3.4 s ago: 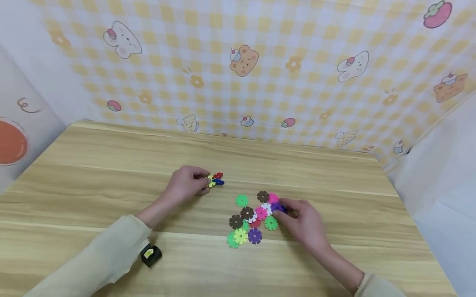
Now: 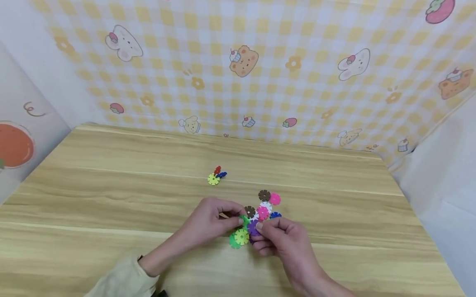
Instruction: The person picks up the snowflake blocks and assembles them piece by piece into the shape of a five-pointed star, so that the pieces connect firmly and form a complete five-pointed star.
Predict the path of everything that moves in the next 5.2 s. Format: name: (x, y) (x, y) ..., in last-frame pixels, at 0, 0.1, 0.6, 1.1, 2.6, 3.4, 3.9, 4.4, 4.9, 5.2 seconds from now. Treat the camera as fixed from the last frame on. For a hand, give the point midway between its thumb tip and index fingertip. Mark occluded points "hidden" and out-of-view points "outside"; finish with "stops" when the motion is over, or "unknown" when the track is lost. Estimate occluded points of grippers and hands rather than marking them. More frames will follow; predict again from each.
purple snowflake block: (254, 228) (252, 231) (251, 226) (232, 206) (235, 211) (247, 219) (236, 217) (227, 216) (219, 215) (210, 199)
green snowflake block: (245, 220) (245, 224) (243, 219) (221, 204) (226, 205) (241, 211) (243, 213) (242, 215) (209, 213) (200, 198)
green snowflake block: (272, 224) (272, 224) (272, 224) (272, 224) (283, 219) (253, 212) (253, 216) (249, 217) (215, 205) (206, 192)
left hand: (242, 223) (242, 226) (240, 221) (218, 205) (225, 207) (240, 215) (238, 217) (240, 218) (206, 207) (194, 196)
right hand: (253, 229) (251, 229) (250, 228) (287, 227) (283, 222) (253, 215) (252, 219) (249, 221) (281, 228) (294, 226)

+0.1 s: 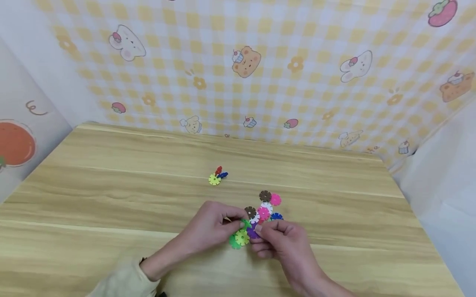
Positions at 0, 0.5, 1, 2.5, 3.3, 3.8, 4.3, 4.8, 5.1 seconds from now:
purple snowflake block: (254, 231) (252, 227) (233, 206) (236, 211) (248, 219) (238, 218) (228, 216) (220, 215) (211, 199)
green snowflake block: (246, 224) (245, 220) (223, 205) (228, 205) (242, 212) (244, 214) (244, 215) (210, 213) (201, 198)
green snowflake block: (273, 225) (273, 225) (273, 225) (284, 220) (254, 212) (254, 217) (250, 217) (216, 206) (208, 192)
left hand: (243, 226) (241, 221) (219, 205) (227, 207) (241, 215) (240, 218) (241, 218) (207, 207) (195, 196)
right hand: (253, 230) (251, 229) (287, 228) (283, 222) (254, 215) (254, 219) (251, 221) (282, 229) (295, 227)

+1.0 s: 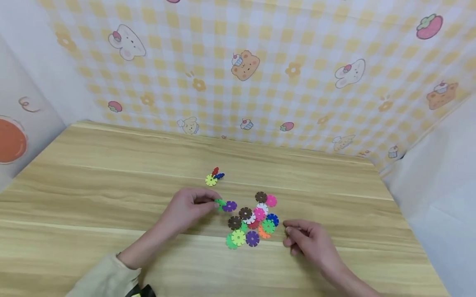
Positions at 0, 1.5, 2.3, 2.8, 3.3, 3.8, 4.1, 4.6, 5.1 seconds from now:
purple snowflake block: (231, 206) (234, 211) (245, 219) (235, 218) (226, 216) (217, 215) (209, 199) (202, 186) (201, 189)
green snowflake block: (220, 205) (225, 205) (240, 212) (242, 214) (241, 215) (208, 213) (199, 198) (195, 187) (195, 186)
green snowflake block: (269, 226) (279, 220) (251, 212) (251, 217) (247, 217) (213, 206) (205, 192) (203, 181) (204, 184)
left hand: (217, 205) (224, 207) (239, 215) (237, 218) (239, 218) (204, 207) (192, 196) (185, 186) (183, 184)
right hand: (283, 228) (279, 222) (251, 215) (251, 219) (248, 221) (278, 229) (290, 227) (275, 219) (280, 219)

